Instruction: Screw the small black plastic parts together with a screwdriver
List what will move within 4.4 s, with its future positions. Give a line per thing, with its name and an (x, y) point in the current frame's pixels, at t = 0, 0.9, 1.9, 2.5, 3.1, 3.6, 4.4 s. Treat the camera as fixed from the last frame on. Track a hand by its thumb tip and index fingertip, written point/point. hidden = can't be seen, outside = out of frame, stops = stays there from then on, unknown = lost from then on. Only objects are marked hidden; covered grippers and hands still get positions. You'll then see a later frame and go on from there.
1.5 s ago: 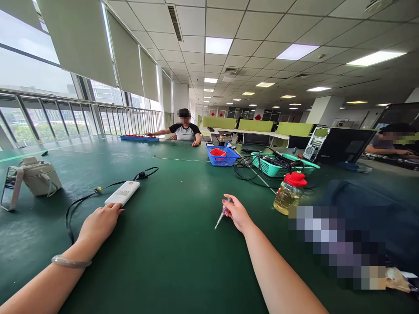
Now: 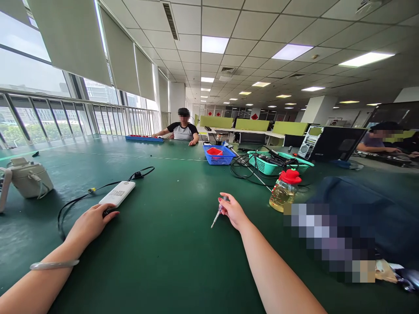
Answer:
small clear-handled screwdriver: (219, 212) (223, 211) (220, 206) (213, 215) (211, 223) stops
black plastic housing: (109, 212) (182, 218) (202, 210) stops
left hand: (117, 209)/(115, 206) (182, 223)/(186, 213) (203, 213)/(205, 204) stops
right hand: (218, 198)/(220, 194) (220, 196)/(222, 198) (216, 200)/(217, 212) (202, 216)/(209, 219) (200, 219)/(208, 226) (197, 226)/(207, 227) (202, 219)/(206, 226)

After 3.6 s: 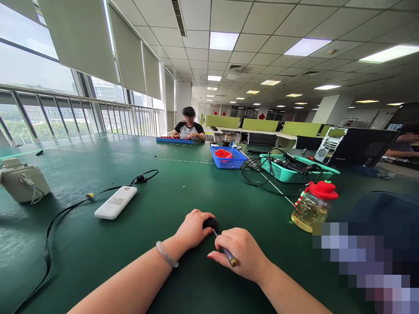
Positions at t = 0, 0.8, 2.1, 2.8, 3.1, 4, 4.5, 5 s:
small clear-handled screwdriver: (225, 249) (225, 248) (225, 249) (225, 247) (225, 247) (226, 241) (228, 241) (229, 239)
right hand: (209, 254)/(221, 254) (216, 244)/(220, 252) (216, 243)/(222, 251) (217, 243)/(222, 250) (217, 243)/(222, 250) (221, 238)/(220, 244) (223, 237)/(222, 242) (224, 236)/(222, 242)

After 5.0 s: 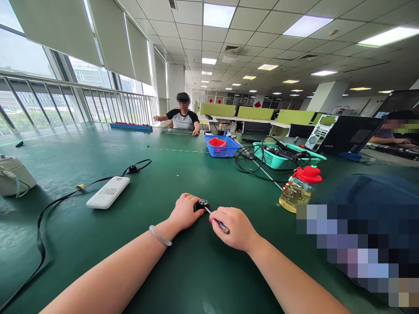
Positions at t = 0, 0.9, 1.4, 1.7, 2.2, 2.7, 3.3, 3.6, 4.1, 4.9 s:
small clear-handled screwdriver: (219, 222) (222, 215) (225, 207) (228, 203) (226, 212) (220, 220) (228, 205) (227, 206) (225, 214) (227, 208)
small black plastic insert: (204, 202) (203, 202) (203, 203) (204, 204) (205, 204) (205, 202) (215, 197) stops
right hand: (214, 219)/(212, 224) (218, 213)/(215, 219) (220, 204)/(218, 208) (224, 198)/(221, 205) (221, 206)/(219, 215) (215, 218)/(211, 224) (225, 197)/(223, 207) (224, 197)/(223, 209) (220, 206)/(219, 217) (222, 201)/(221, 211)

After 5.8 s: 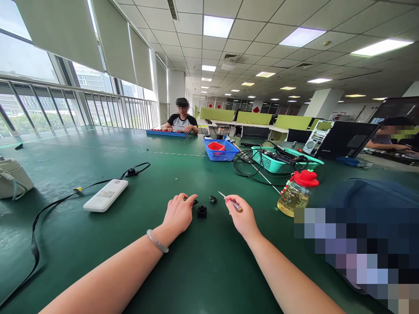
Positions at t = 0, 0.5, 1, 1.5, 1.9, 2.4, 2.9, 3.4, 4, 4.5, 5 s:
black plastic housing: (202, 212) (201, 212) (203, 213) (193, 226) (117, 218) (93, 224) stops
left hand: (190, 203)/(197, 197) (205, 213)/(207, 204) (207, 219)/(210, 207) (195, 228)/(197, 225) (119, 219)/(123, 214) (89, 209)/(95, 205) (90, 211)/(97, 207) (90, 212)/(96, 208) stops
right hand: (227, 200)/(225, 201) (223, 203)/(220, 204) (234, 195)/(228, 204) (242, 194)/(237, 202) (239, 195)/(233, 202) (237, 194)/(232, 203) stops

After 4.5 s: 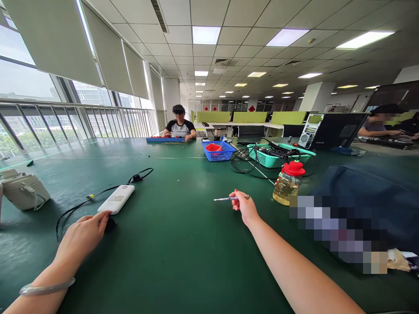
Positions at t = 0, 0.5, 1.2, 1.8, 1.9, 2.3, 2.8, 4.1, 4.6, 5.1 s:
left hand: (106, 215)/(107, 210) (106, 215)/(107, 210) (106, 215)/(107, 211) (105, 215)/(106, 211) (106, 215)/(106, 211) (106, 216)/(106, 212) (100, 215)/(100, 212) (113, 220)/(110, 216) (112, 220)/(107, 217) (117, 222)/(112, 218)

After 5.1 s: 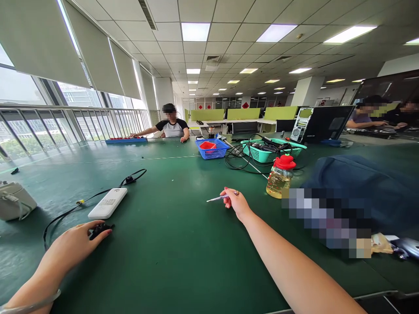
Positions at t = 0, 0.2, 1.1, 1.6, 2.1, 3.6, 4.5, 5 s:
small clear-handled screwdriver: (223, 197) (225, 190) (213, 205) (211, 206) (210, 210) (216, 205) (217, 199) (213, 206)
black plastic housing: (99, 230) (118, 225) (199, 206) stops
left hand: (108, 227)/(103, 223) (122, 228)/(122, 221) (200, 211)/(200, 198) (202, 211)/(201, 203) stops
right hand: (223, 186)/(221, 195) (223, 187)/(222, 190) (207, 201)/(210, 206) (203, 207)/(205, 208) (200, 214)/(205, 215) (211, 203)/(213, 209) (212, 198)/(217, 200) (205, 207)/(208, 210)

